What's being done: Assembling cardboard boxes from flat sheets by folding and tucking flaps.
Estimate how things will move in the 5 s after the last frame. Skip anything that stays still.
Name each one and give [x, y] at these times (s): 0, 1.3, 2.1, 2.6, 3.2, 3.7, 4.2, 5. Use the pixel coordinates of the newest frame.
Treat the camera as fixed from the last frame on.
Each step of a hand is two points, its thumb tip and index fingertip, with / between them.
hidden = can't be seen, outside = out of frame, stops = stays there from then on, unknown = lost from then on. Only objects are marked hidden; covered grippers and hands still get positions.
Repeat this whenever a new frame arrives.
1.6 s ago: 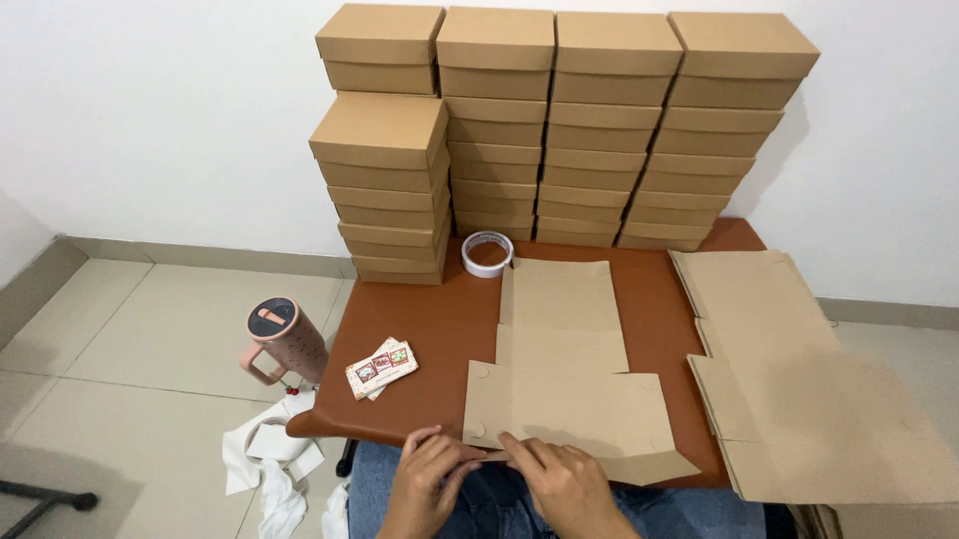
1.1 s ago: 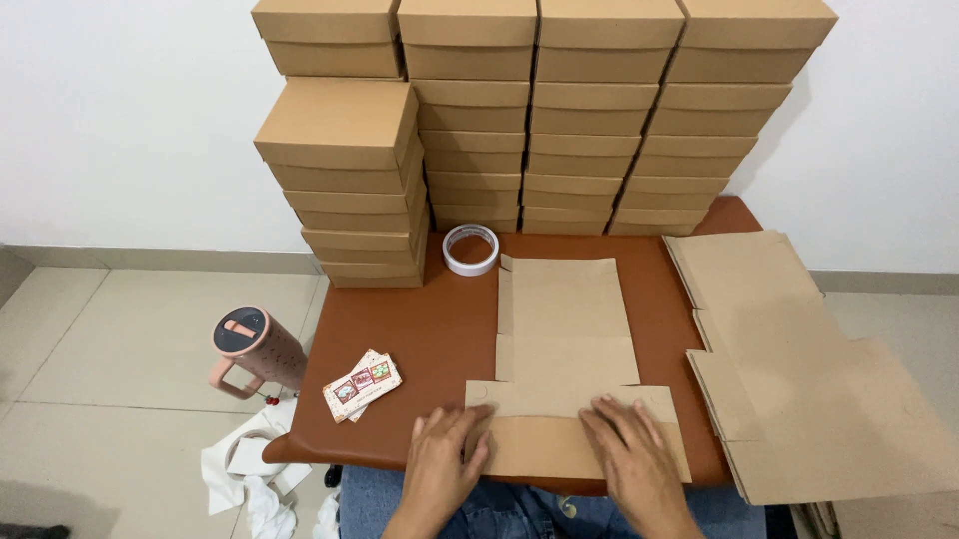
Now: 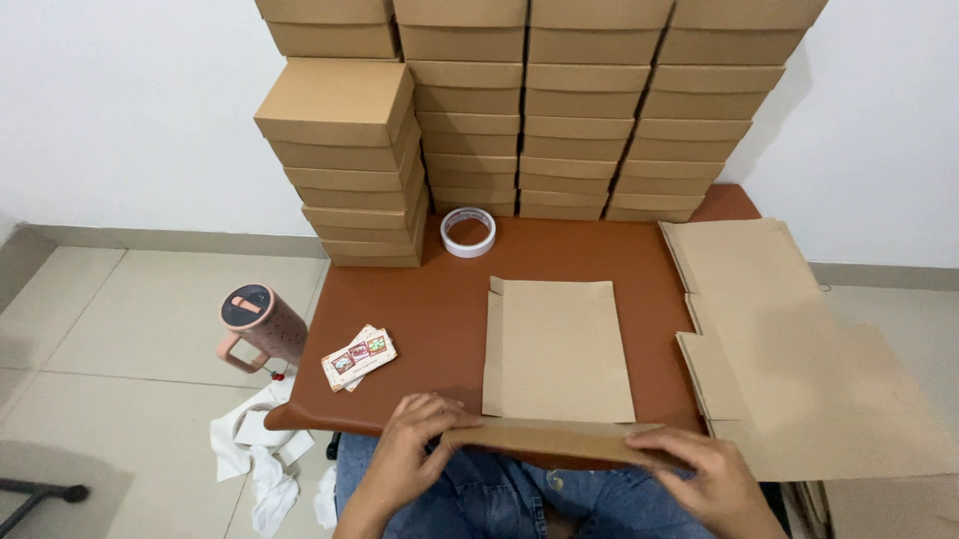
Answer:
brown cardboard box blank: [557, 374] [546, 365] [545, 417] [537, 368] [549, 371] [543, 366] [537, 377] [558, 382]
left hand: [460, 439]/[478, 426] [494, 372]/[472, 329] [464, 419]/[485, 402] [482, 374]/[463, 355] [473, 375]/[478, 353] [492, 359]/[510, 287] [492, 322]/[496, 319] [472, 348]/[481, 319]
right hand: [644, 466]/[629, 441] [580, 394]/[602, 348] [602, 433]/[595, 414] [589, 386]/[616, 352] [487, 402]/[489, 371] [588, 366]/[574, 304] [587, 367]/[572, 323] [525, 355]/[517, 328]

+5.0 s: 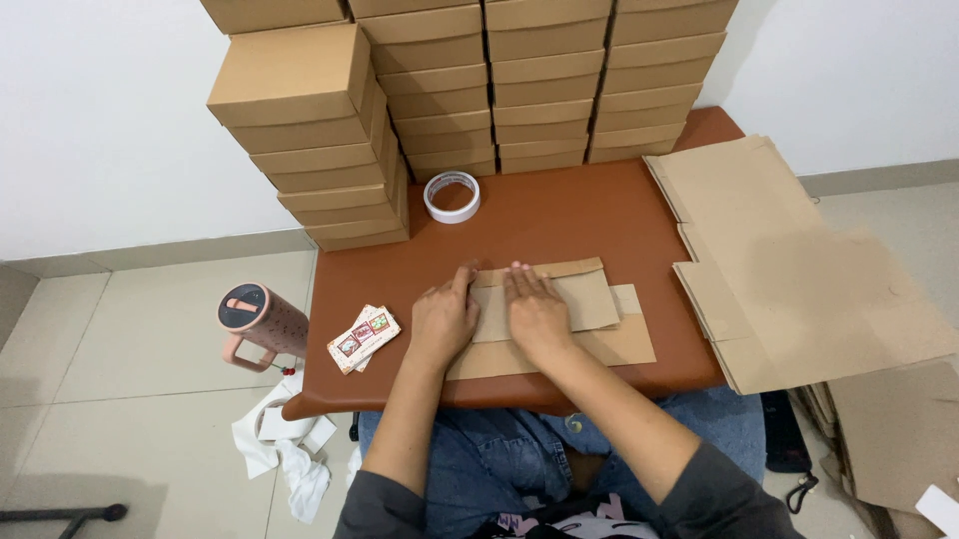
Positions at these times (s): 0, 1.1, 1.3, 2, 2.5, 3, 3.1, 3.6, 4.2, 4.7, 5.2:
brown cardboard box blank: [557, 319] [512, 300] [509, 312] [514, 314] [494, 308] [493, 304] [492, 306] [524, 307] stops
left hand: [468, 299]/[472, 269] [383, 279]/[380, 278] [358, 347]/[352, 350] [567, 433]/[571, 354] [528, 345]/[525, 305] [488, 377]/[482, 359] [491, 406]/[487, 375] [543, 402]/[513, 343] [557, 362]/[513, 314] [563, 362]/[532, 312] [561, 364]/[531, 315]
right hand: [521, 298]/[511, 273] [550, 373]/[532, 371] [635, 346]/[611, 341] [647, 360]/[625, 336] [580, 350]/[600, 339] [534, 393]/[530, 343] [539, 395]/[533, 344] [574, 409]/[575, 358] [643, 288]/[654, 235] [633, 315]/[638, 313] [630, 290]/[612, 245]

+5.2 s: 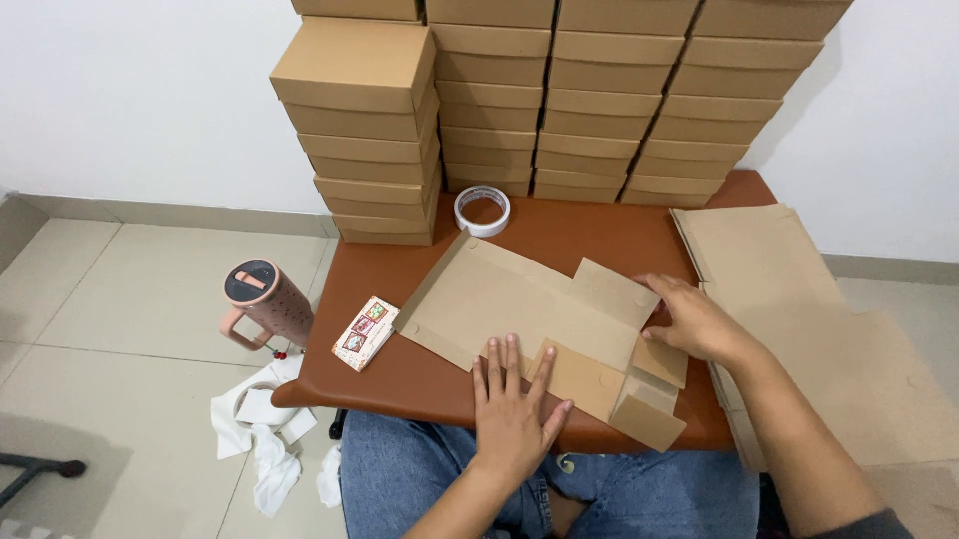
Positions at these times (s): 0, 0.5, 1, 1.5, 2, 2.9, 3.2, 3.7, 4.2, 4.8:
brown cardboard box blank: [539, 329] [533, 329] [533, 328] [528, 337] [537, 349] [544, 336] [543, 335] [556, 332] [555, 327] [548, 322]
left hand: [571, 401]/[549, 345] [570, 400]/[549, 345] [571, 399]/[549, 343] [560, 428]/[530, 368] [507, 412]/[445, 360] [515, 388]/[466, 329] [550, 389]/[524, 326] [607, 387]/[613, 389] [627, 411]/[632, 407] [621, 406]/[628, 410]
right hand: [652, 338]/[639, 289] [589, 347]/[585, 323] [572, 311]/[555, 291] [536, 297]/[525, 255] [543, 316]/[524, 281] [504, 273]/[491, 239] [674, 379]/[669, 332] [689, 444]/[677, 427] [647, 407]/[644, 401] [651, 388]/[646, 403]

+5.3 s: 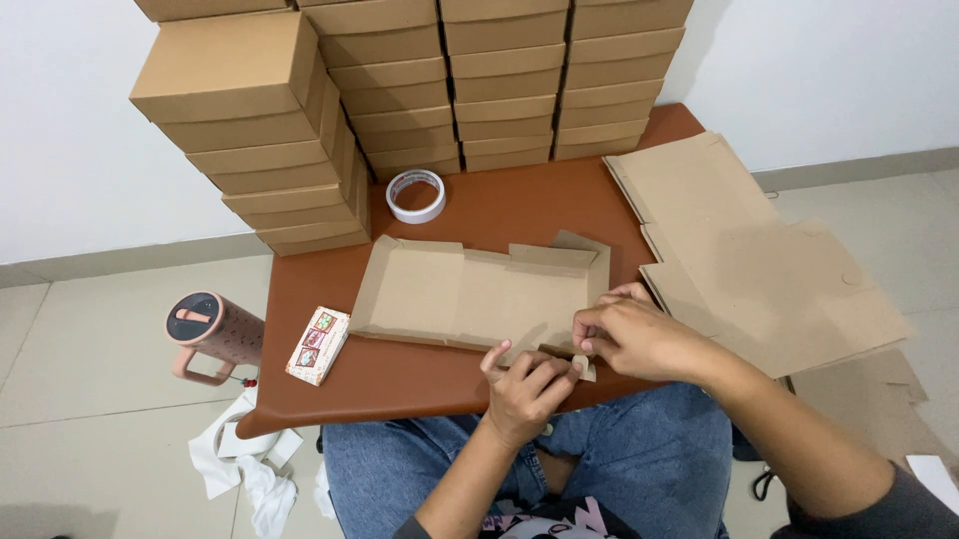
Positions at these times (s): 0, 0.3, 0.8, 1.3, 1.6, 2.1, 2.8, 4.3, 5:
brown cardboard box blank: [487, 299] [488, 302] [509, 295] [525, 310] [559, 319] [516, 302] [509, 304] stops
left hand: [571, 363]/[575, 370] [577, 363]/[573, 373] [587, 378]/[577, 364] [560, 401]/[574, 403] [503, 397]/[523, 398] [504, 423]/[488, 386] [454, 409]/[452, 417] [467, 385]/[463, 389] [467, 384]/[463, 387]
right hand: [593, 345]/[590, 357] [593, 346]/[589, 359] [605, 359]/[599, 369] [682, 302]/[643, 308] [674, 391]/[669, 392] [527, 401]/[502, 381] [538, 383]/[522, 378] [484, 404]/[489, 410] [484, 400]/[492, 409]

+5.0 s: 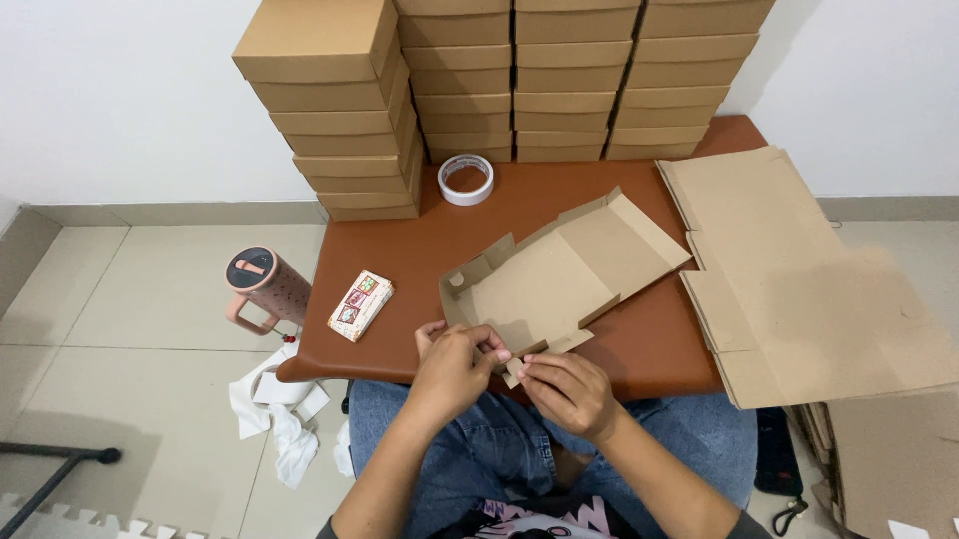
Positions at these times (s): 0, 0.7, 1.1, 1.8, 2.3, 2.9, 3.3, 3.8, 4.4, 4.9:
brown cardboard box blank: [551, 281] [550, 282] [549, 282] [558, 281] [560, 284] [552, 284] [542, 296] [516, 301] [543, 309] [565, 309]
left hand: [503, 358]/[499, 361] [501, 357]/[498, 359] [499, 363]/[501, 363] [502, 347]/[500, 356] [518, 345]/[518, 339] [550, 351]/[556, 347] [544, 358]/[545, 371] [518, 381]/[519, 378] [507, 363]/[508, 374] [545, 362]/[540, 379]
right hand: [521, 372]/[527, 382] [519, 366]/[527, 380] [519, 367]/[521, 372] [524, 378]/[529, 370] [564, 341]/[552, 325] [618, 319]/[617, 317] [580, 335]/[584, 335] [541, 363]/[537, 355] [607, 357]/[601, 313] [575, 357]/[566, 339]

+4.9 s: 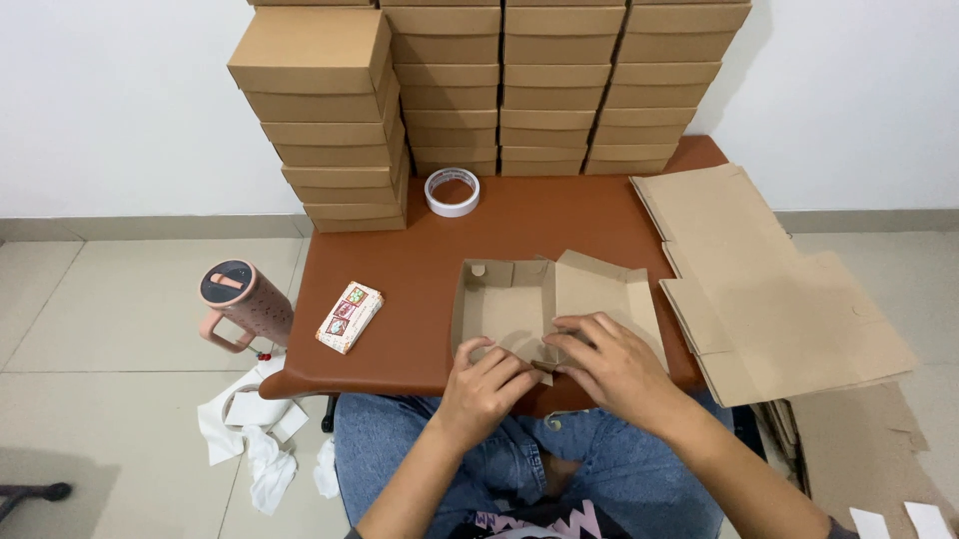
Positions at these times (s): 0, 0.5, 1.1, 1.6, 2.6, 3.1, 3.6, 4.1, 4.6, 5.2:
brown cardboard box blank: [551, 314] [554, 313] [554, 315] [547, 314] [542, 314] [540, 311] [547, 315] [550, 304] [537, 296] [546, 299]
left hand: [535, 365]/[530, 382] [543, 377]/[538, 391] [541, 386]/[537, 399] [538, 385]/[535, 399] [526, 376]/[535, 356] [534, 364]/[528, 349] [465, 309]/[476, 297] [499, 333]/[498, 331] [492, 328]/[488, 332] [518, 341]/[516, 342]
right hand: [562, 361]/[553, 343] [558, 366]/[561, 365] [552, 365]/[553, 367] [552, 363]/[556, 367] [554, 357]/[550, 364] [545, 347]/[537, 353] [612, 300]/[597, 303] [535, 373]/[530, 364] [573, 385]/[547, 370] [553, 368]/[544, 354]

